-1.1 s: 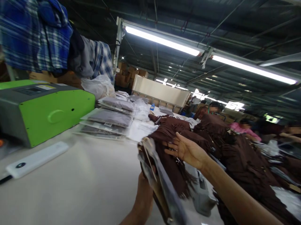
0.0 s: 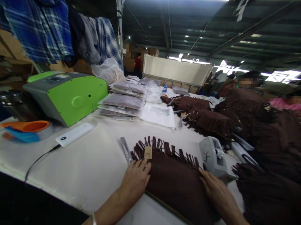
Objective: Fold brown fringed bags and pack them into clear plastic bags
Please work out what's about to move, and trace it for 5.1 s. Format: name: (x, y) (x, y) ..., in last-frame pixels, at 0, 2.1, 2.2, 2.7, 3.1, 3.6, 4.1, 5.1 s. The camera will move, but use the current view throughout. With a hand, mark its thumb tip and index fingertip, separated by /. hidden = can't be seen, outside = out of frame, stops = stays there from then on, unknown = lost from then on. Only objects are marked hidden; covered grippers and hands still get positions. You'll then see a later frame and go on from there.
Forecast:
brown fringed bag with tag and wrist strap: (175, 184) (169, 166) (157, 162) (164, 162) (163, 172) (155, 162) (156, 151) (151, 173)
right hand: (200, 179)/(196, 172) (185, 166)/(187, 167) (177, 159)/(181, 160) (190, 165)/(187, 166) (168, 183)/(161, 173) (178, 171)/(171, 167) (184, 142)/(181, 142) (170, 175)/(163, 161)

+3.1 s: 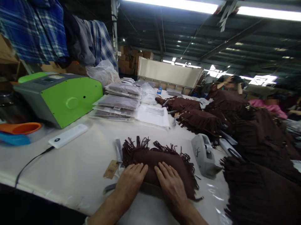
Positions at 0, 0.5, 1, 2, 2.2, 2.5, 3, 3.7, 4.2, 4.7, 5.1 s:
brown fringed bag with tag and wrist strap: (158, 167) (150, 158) (151, 147) (146, 168) (145, 164) stops
left hand: (137, 174)/(147, 167) (123, 162)/(132, 159) (123, 129)/(122, 127) (111, 176)/(117, 165) (108, 161)/(115, 155) (101, 161)/(104, 158) (62, 186)/(72, 175) (99, 188)/(101, 190) (98, 187)/(101, 190) (101, 177)/(103, 170) (105, 161)/(108, 160)
right hand: (162, 177)/(155, 169) (171, 165)/(165, 163) (176, 138)/(173, 138) (164, 168)/(158, 157) (133, 174)/(129, 158) (132, 176)/(128, 161) (132, 176)/(128, 161) (110, 176)/(110, 165) (109, 168)/(106, 169) (118, 161)/(114, 160) (111, 164)/(109, 161)

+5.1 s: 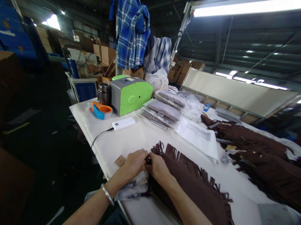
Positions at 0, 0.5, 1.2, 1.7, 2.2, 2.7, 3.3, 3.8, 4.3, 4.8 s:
left hand: (145, 160)/(147, 161) (145, 151)/(148, 155) (143, 150)/(149, 153) (151, 149)/(156, 154) unknown
right hand: (148, 167)/(147, 162) (148, 165)/(145, 163) (155, 158)/(150, 152) (154, 160)/(153, 159) (190, 174)/(191, 180) (168, 182)/(167, 178) (189, 187)/(188, 188) (161, 204)/(158, 204) (177, 189)/(175, 194) (166, 155)/(162, 151)

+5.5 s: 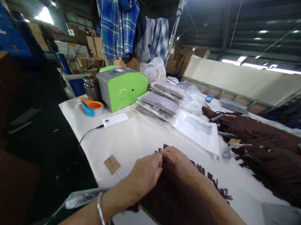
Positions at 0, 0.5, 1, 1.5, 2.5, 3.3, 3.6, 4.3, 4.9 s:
left hand: (158, 170)/(160, 168) (142, 166)/(145, 166) (147, 165)/(154, 166) (150, 164)/(158, 165) (156, 180)/(169, 182) outside/(176, 178) (157, 173)/(160, 163) (149, 202)/(153, 204) (158, 194)/(168, 194)
right hand: (163, 162)/(161, 166) (174, 173)/(172, 177) (174, 169)/(172, 178) (165, 170)/(163, 169) (178, 186)/(175, 190) (176, 193)/(175, 175) (178, 204)/(177, 191) (172, 206)/(168, 209) (183, 204)/(178, 199)

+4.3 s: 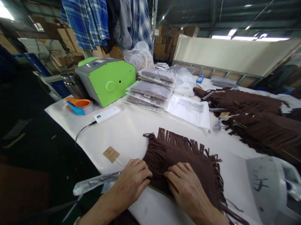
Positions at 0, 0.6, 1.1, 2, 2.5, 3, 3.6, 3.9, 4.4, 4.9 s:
left hand: (147, 177)/(151, 178) (154, 169)/(163, 167) (148, 157)/(157, 156) (158, 161)/(167, 156) (143, 161)/(155, 153) (158, 163)/(161, 148) (151, 135)/(154, 136) (145, 124)/(148, 124) (145, 135)/(146, 135) (146, 127)/(148, 127)
right hand: (167, 176)/(164, 178) (177, 172)/(172, 169) (171, 174)/(166, 172) (173, 155)/(168, 154) (172, 155)/(168, 154) (175, 156)/(168, 151) (157, 168)/(155, 151) (157, 168)/(155, 152) (154, 135)/(149, 131) (160, 137)/(158, 141)

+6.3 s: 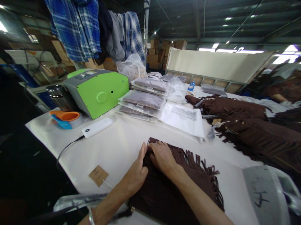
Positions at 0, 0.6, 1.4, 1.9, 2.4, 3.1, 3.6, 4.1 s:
left hand: (143, 169)/(143, 143) (163, 183)/(157, 156) (154, 152)/(155, 152) (181, 180)/(181, 162) (197, 217)/(211, 211) outside (197, 189)/(202, 173) (202, 196)/(204, 177)
right hand: (152, 155)/(147, 148) (169, 160)/(167, 160) outside outside outside (256, 211)/(218, 192) (236, 193)/(215, 182) (229, 187)/(221, 177)

